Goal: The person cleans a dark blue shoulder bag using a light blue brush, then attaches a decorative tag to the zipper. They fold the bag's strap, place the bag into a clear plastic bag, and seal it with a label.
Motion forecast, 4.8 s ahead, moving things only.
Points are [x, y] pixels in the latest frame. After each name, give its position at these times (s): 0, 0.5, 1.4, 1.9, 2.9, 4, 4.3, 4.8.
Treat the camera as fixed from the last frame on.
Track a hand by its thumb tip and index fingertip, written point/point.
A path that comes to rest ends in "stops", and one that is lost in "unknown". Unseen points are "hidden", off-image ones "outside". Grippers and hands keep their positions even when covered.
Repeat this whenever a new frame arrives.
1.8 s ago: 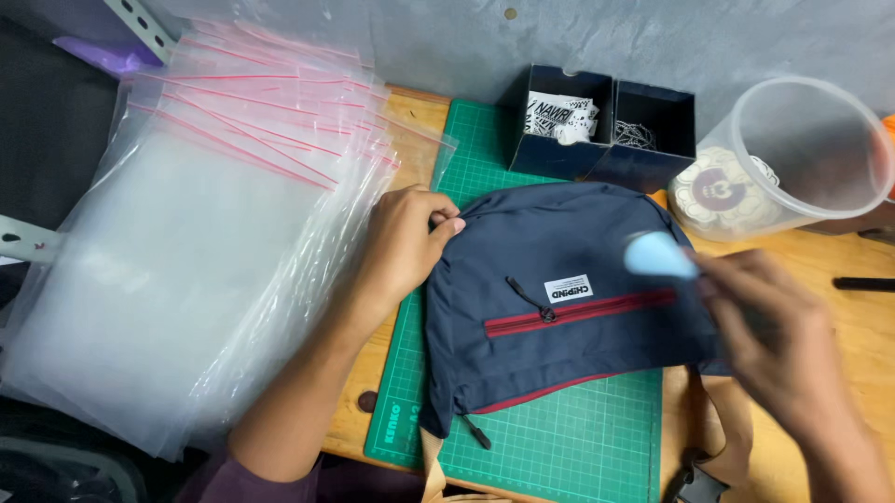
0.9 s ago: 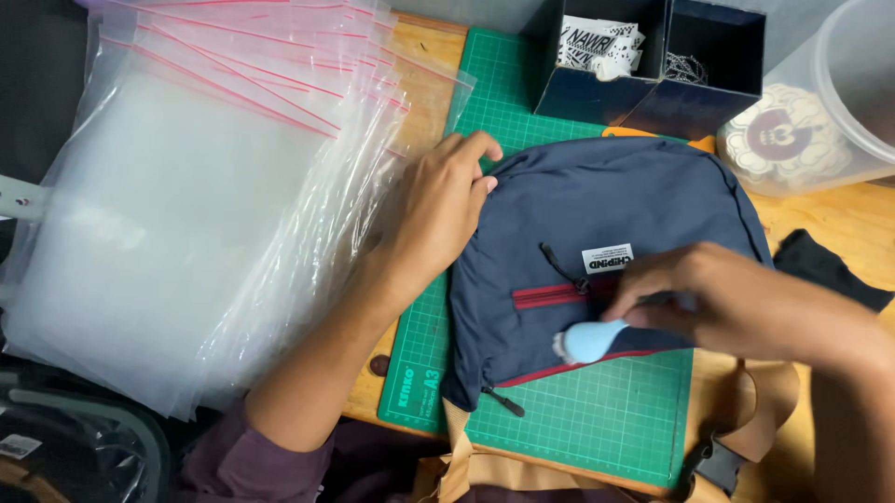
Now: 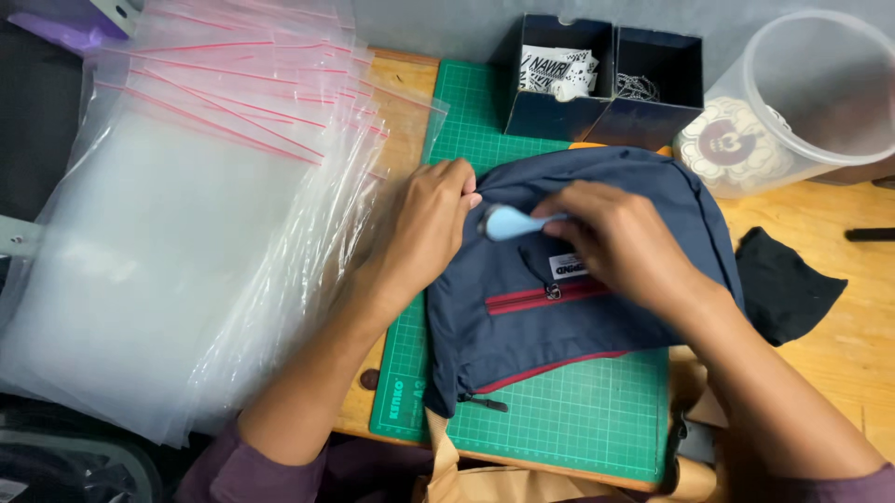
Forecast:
dark blue shoulder bag: [573, 272] [571, 271] [556, 281] [552, 285] [571, 277] [572, 289] stops
light blue brush: [536, 222] [606, 181] [618, 177] [630, 194] [563, 288] [544, 381] [590, 377] [715, 271]
left hand: [477, 199]/[467, 195] [479, 209]/[480, 194] [505, 185]/[466, 205] [513, 205]/[522, 166] [489, 196]/[485, 190] [541, 244]/[558, 203] [549, 249]/[560, 201] [551, 262]/[572, 211]
right hand: [541, 230]/[538, 221] [615, 190]/[611, 181] [634, 193]/[623, 179] [641, 204]/[635, 198] [576, 295]/[568, 298] [550, 383]/[543, 388] [605, 381]/[589, 377] [761, 281]/[734, 286]

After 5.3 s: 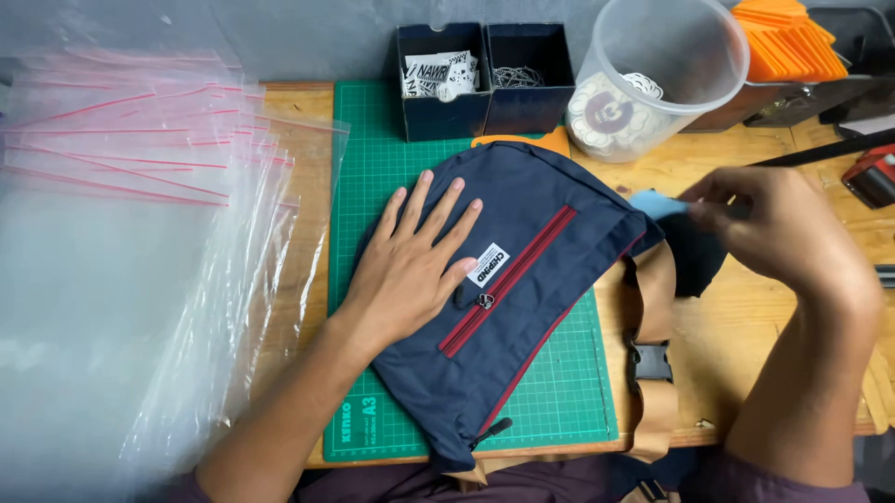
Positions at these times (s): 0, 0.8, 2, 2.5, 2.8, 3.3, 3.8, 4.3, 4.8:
dark blue shoulder bag: [496, 279] [490, 280] [492, 300] [298, 164] [525, 273] [484, 292] stops
light blue brush: [678, 207] [581, 272] [588, 160] [650, 159] [701, 136] [526, 272] [382, 220] [398, 204] [391, 273]
left hand: [474, 261]/[480, 202] [464, 260]/[468, 200] [420, 216]/[395, 218] [149, 31]/[50, 42] [582, 378]/[578, 373] [391, 226]/[355, 224] [336, 232]/[333, 230] stops
right hand: [701, 213]/[690, 217] [596, 273]/[580, 272] [600, 169]/[595, 159] [632, 163]/[626, 154] [680, 139]/[675, 143] [537, 277]/[521, 271] [391, 226]/[383, 222] [409, 212]/[399, 206] [402, 274]/[405, 277]

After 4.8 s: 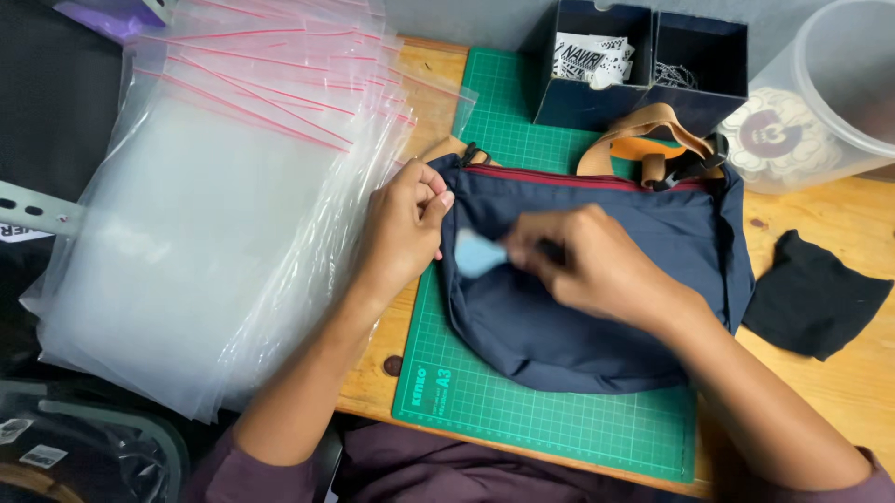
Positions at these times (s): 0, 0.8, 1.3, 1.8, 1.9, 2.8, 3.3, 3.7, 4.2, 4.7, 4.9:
light blue brush: [499, 254] [528, 214] [561, 272] [571, 367] [630, 367] [752, 264] [676, 244] [638, 256] [541, 341] [718, 274] [755, 226]
left hand: [445, 196]/[443, 198] [448, 205]/[461, 194] [486, 238]/[527, 212] [514, 255]/[526, 216] [527, 267]/[526, 218] [548, 291]/[544, 223] [545, 295]/[546, 226] [512, 255]/[534, 211] [527, 261]/[534, 213] [522, 258]/[535, 215] [517, 262]/[535, 216]
right hand: [511, 258]/[512, 261] [543, 224]/[537, 222] [574, 279]/[566, 282] [574, 367]/[579, 385] [640, 363]/[632, 378] [778, 280]/[770, 284] [691, 255]/[680, 251] [658, 264]/[649, 269] [545, 342]/[545, 348] [730, 278]/[722, 285] [772, 234]/[773, 236]

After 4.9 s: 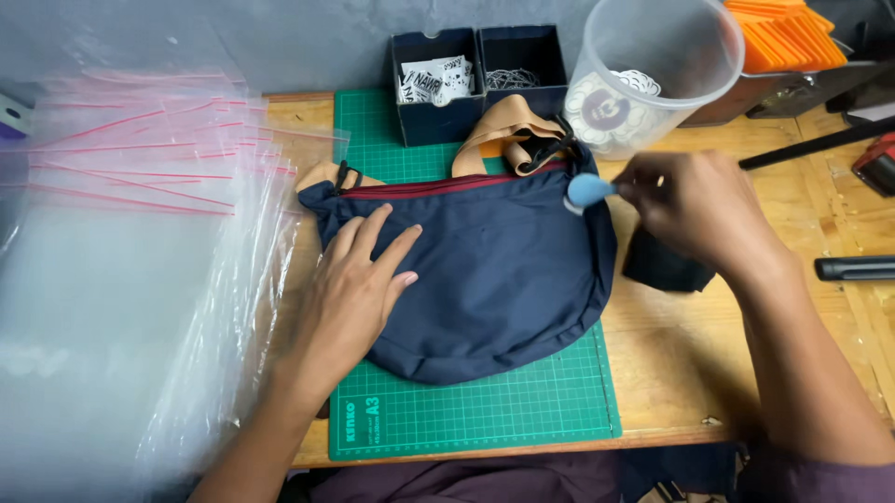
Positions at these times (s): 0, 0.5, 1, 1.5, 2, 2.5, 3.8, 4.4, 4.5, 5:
dark blue shoulder bag: [468, 272] [471, 268] [459, 264] [461, 260] [463, 258] [463, 261] [460, 263] [431, 263] [426, 267] [432, 258]
light blue brush: [611, 189] [643, 188] [633, 224] [636, 206] [651, 257] [653, 266] [568, 313] [456, 341] [464, 323] [474, 324]
left hand: [413, 275]/[417, 229] [426, 277]/[420, 229] [607, 259]/[569, 250] [591, 259]/[565, 248] [599, 347]/[553, 308] [571, 298]/[564, 309] [432, 338]/[430, 311] [356, 325]/[354, 328] [356, 315]/[346, 328] [351, 329]/[322, 299]
right hand: [625, 192]/[628, 193] [657, 187]/[650, 198] [644, 221]/[640, 234] [641, 208]/[645, 218] [660, 259]/[648, 262] [667, 271]/[647, 265] [583, 319]/[587, 313] [462, 343]/[464, 343] [468, 319]/[471, 328] [479, 322]/[478, 330]

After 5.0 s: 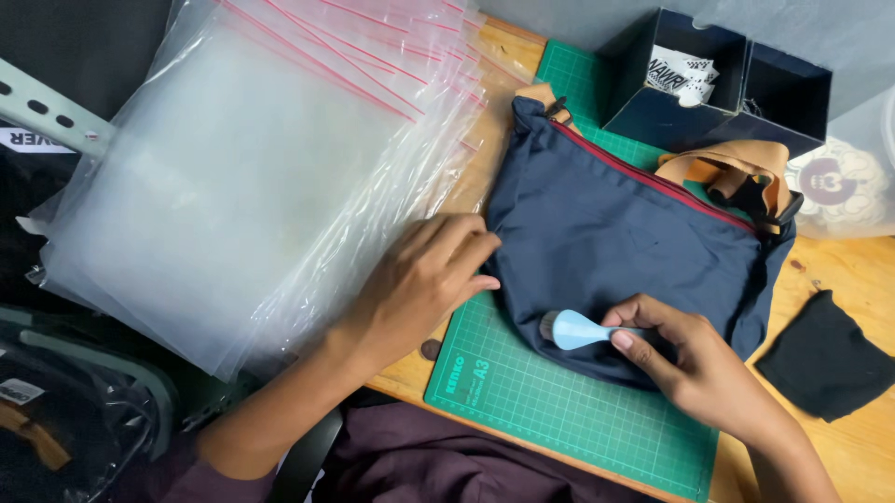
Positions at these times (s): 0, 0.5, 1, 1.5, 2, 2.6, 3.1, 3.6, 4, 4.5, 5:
dark blue shoulder bag: [629, 258] [660, 254] [657, 273] [650, 280] [654, 286] [656, 287] [605, 263] [816, 368] [616, 296] [617, 307] [624, 321]
light blue brush: [606, 334] [603, 337] [571, 181] [606, 185] [576, 218] [603, 212] [797, 256] [861, 224] [871, 246] [742, 306] [698, 404]
left hand: [494, 287]/[494, 248] [559, 326]/[558, 256] [559, 311]/[569, 274] [557, 304]/[561, 268] [556, 305]/[563, 270] [550, 300]/[557, 260] [483, 220]/[497, 201] [862, 502]/[859, 483] [660, 393]/[697, 361] [568, 279]/[570, 164] [540, 194]/[547, 157]
right hand: [615, 335]/[605, 341] [616, 337]/[605, 343] [585, 181]/[581, 182] [621, 180]/[617, 185] [597, 211]/[590, 223] [635, 214]/[621, 222] [823, 261]/[813, 281] [883, 264]/[871, 271] outside [772, 320]/[758, 319] [723, 408]/[708, 407]

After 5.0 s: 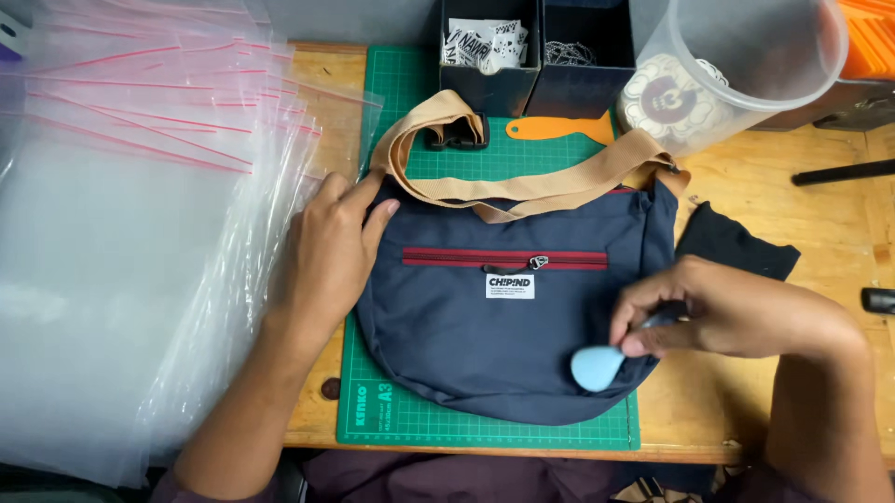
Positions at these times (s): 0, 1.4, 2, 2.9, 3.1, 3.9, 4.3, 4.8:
dark blue shoulder bag: [513, 300] [520, 300] [528, 305] [516, 320] [510, 323] [509, 294] [508, 277] [517, 267]
light blue brush: [620, 352] [707, 182] [718, 168] [744, 212] [744, 212] [744, 212] hidden hidden
left hand: [392, 206]/[387, 168] [379, 205]/[371, 193] [399, 205]/[397, 173] [551, 253]/[560, 210] [586, 211]/[567, 224] [616, 207]/[621, 199] [619, 208]/[626, 200] [634, 210]/[626, 202]
right hand: [627, 355]/[617, 357] [714, 182]/[716, 178] [685, 182]/[689, 188] [621, 230]/[629, 218] [620, 230]/[632, 216] [611, 219]/[620, 207] [645, 47]/[635, 38] [575, 26]/[560, 39]

